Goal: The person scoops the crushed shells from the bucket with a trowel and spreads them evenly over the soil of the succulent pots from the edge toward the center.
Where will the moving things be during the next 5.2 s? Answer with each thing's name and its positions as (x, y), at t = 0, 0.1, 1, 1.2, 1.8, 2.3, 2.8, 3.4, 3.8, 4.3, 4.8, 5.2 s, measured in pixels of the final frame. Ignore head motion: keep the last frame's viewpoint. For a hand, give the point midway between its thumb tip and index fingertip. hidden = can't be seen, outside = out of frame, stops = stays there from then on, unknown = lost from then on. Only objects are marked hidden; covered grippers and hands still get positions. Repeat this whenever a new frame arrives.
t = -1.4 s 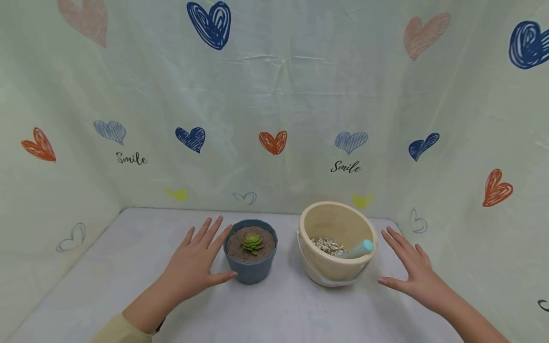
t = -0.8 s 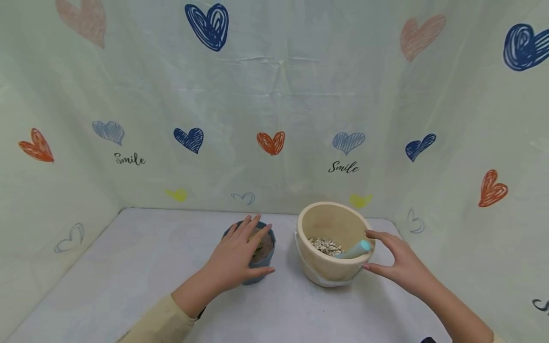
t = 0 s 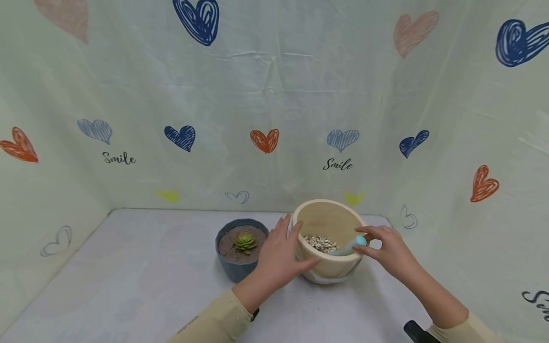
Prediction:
light blue trowel: (348, 248) (348, 247) (341, 241) (339, 241) (334, 240) (334, 239) (331, 237) (329, 236) (331, 238) (333, 238) (336, 239) (341, 243)
right hand: (353, 241) (353, 239) (344, 237) (343, 237) (338, 235) (338, 235) (335, 236) (338, 236) (339, 238) (346, 237) (354, 238) (361, 239)

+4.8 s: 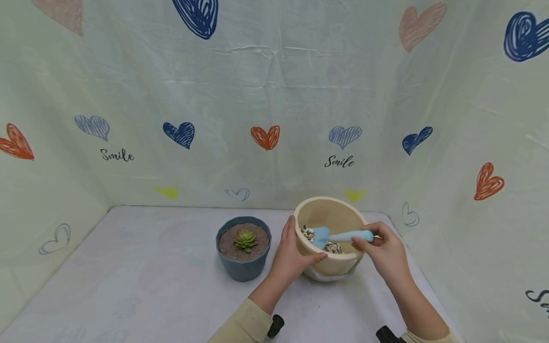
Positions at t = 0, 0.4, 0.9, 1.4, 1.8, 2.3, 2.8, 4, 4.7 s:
light blue trowel: (338, 237) (343, 241) (348, 244) (347, 234) (342, 226) (305, 225) (274, 229) (252, 229) (247, 223)
left hand: (306, 235) (306, 236) (304, 238) (293, 232) (271, 232) (238, 238) (225, 245) stops
right hand: (356, 236) (363, 237) (371, 238) (375, 233) (370, 226) (334, 223) (302, 225) (268, 216) (258, 204)

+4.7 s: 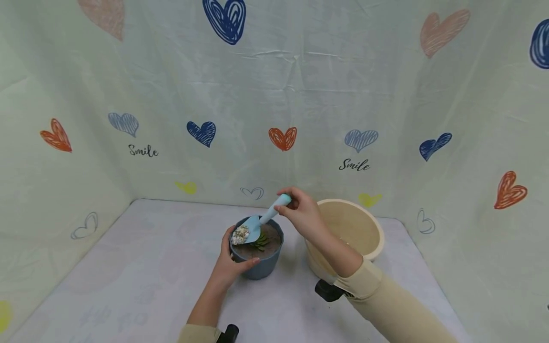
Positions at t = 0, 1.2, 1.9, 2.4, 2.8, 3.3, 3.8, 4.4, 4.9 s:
light blue trowel: (262, 220) (262, 216) (259, 215) (261, 212) (288, 208) (334, 210) (354, 225) (355, 236) (349, 243)
right hand: (273, 202) (269, 198) (258, 198) (261, 197) (297, 193) (353, 200) (369, 219) (366, 234) (357, 243)

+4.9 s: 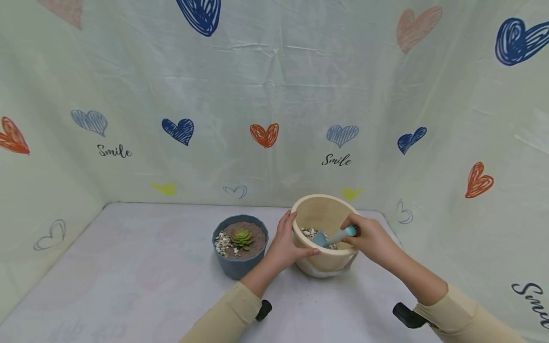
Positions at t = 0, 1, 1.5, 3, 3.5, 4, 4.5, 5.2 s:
light blue trowel: (333, 238) (331, 240) (330, 239) (342, 231) (344, 220) (316, 214) (289, 214) (259, 219)
right hand: (341, 238) (340, 238) (342, 235) (371, 223) (374, 212) (345, 203) (314, 201) (280, 203)

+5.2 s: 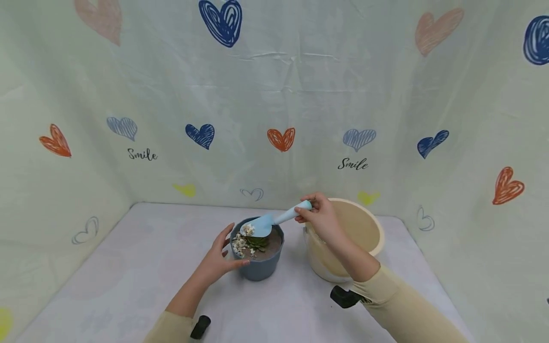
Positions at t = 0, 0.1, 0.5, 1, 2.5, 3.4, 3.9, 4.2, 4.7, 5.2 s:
light blue trowel: (275, 220) (275, 220) (270, 218) (267, 216) (266, 214) (265, 213) (272, 215) (291, 216) (335, 216) (357, 227)
right hand: (296, 206) (294, 206) (286, 203) (279, 199) (271, 196) (267, 197) (278, 198) (299, 201) (351, 203) (374, 218)

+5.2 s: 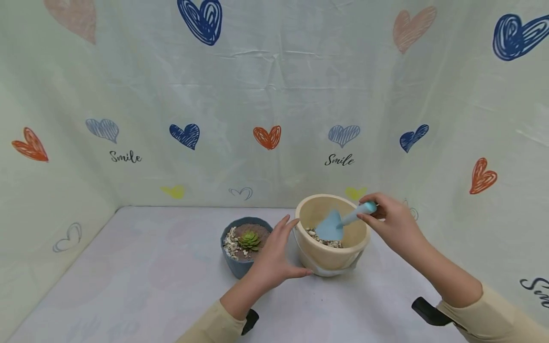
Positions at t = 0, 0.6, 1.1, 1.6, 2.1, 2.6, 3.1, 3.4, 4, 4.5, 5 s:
light blue trowel: (343, 222) (341, 225) (338, 229) (335, 238) (334, 238) (332, 234) (334, 234) (338, 233) (343, 233) (348, 234) (350, 226)
left hand: (303, 246) (314, 235) (311, 231) unknown
right hand: (359, 213) (352, 219) (346, 231) (344, 237) (342, 235) (345, 229) (352, 226) (358, 225) (368, 226) (377, 226) (380, 219)

